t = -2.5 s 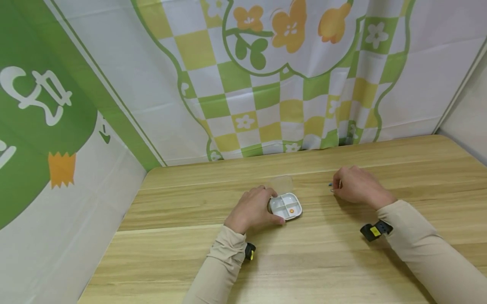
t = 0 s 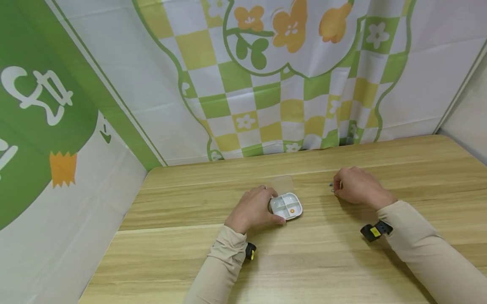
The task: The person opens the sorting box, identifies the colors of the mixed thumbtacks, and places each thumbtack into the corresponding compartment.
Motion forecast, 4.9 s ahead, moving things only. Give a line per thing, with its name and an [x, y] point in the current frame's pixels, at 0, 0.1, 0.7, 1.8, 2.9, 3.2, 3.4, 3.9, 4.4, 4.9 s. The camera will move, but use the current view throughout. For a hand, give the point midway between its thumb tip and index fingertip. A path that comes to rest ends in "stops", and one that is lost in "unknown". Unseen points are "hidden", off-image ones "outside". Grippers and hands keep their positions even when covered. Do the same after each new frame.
right hand: [327, 192] [327, 192] [323, 193] [308, 197] [294, 205] [293, 206] [293, 207] [292, 208] [293, 207] [295, 205]

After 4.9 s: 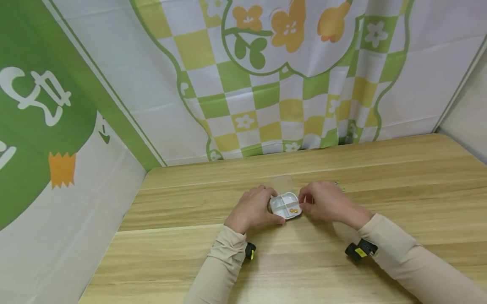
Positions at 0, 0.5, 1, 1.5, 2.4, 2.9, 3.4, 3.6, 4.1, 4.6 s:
right hand: [294, 204] [302, 196] [309, 192] [317, 187] [324, 187] [328, 188] [331, 189] [332, 190] [330, 190] [324, 190]

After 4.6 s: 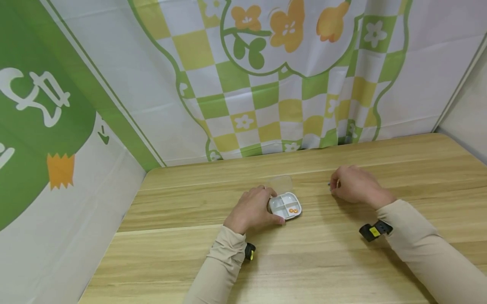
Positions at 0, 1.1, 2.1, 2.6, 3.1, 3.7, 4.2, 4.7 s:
right hand: [324, 190] [298, 195] [285, 195] [285, 196] [284, 196] [285, 195] [292, 193] [302, 185]

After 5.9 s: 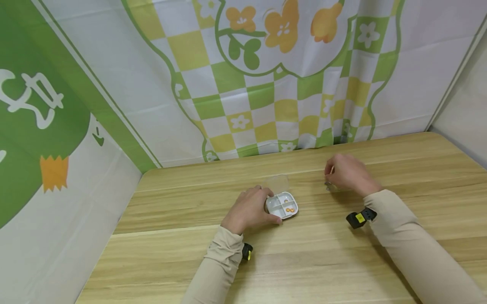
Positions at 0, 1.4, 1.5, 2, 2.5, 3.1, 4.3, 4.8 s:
brownish metallic thumbtack: hidden [330, 181] [329, 181] hidden hidden hidden [288, 199] [289, 202]
right hand: [317, 177] [324, 181] [323, 180] [314, 180] [304, 188] [293, 192] [281, 196] [288, 193]

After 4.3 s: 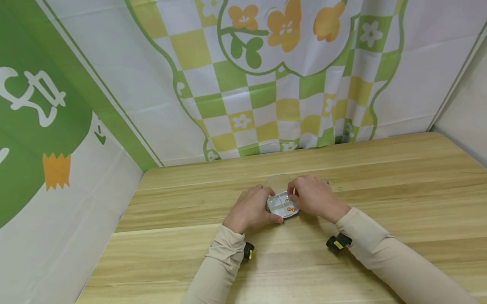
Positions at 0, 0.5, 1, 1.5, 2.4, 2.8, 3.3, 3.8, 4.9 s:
green thumbtack: [330, 188] [330, 188] [330, 188] [330, 188] [330, 188] [330, 189] hidden hidden [282, 208]
right hand: [282, 195] [289, 192] [298, 188] [306, 183] [322, 186] [324, 187] [320, 187] [299, 189] [278, 206]

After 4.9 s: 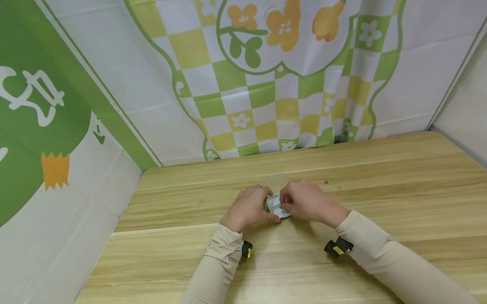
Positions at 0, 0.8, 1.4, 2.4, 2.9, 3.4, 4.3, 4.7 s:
right hand: [277, 205] [277, 208] [285, 197] [308, 184] [317, 182] [321, 182] [320, 183] [315, 184]

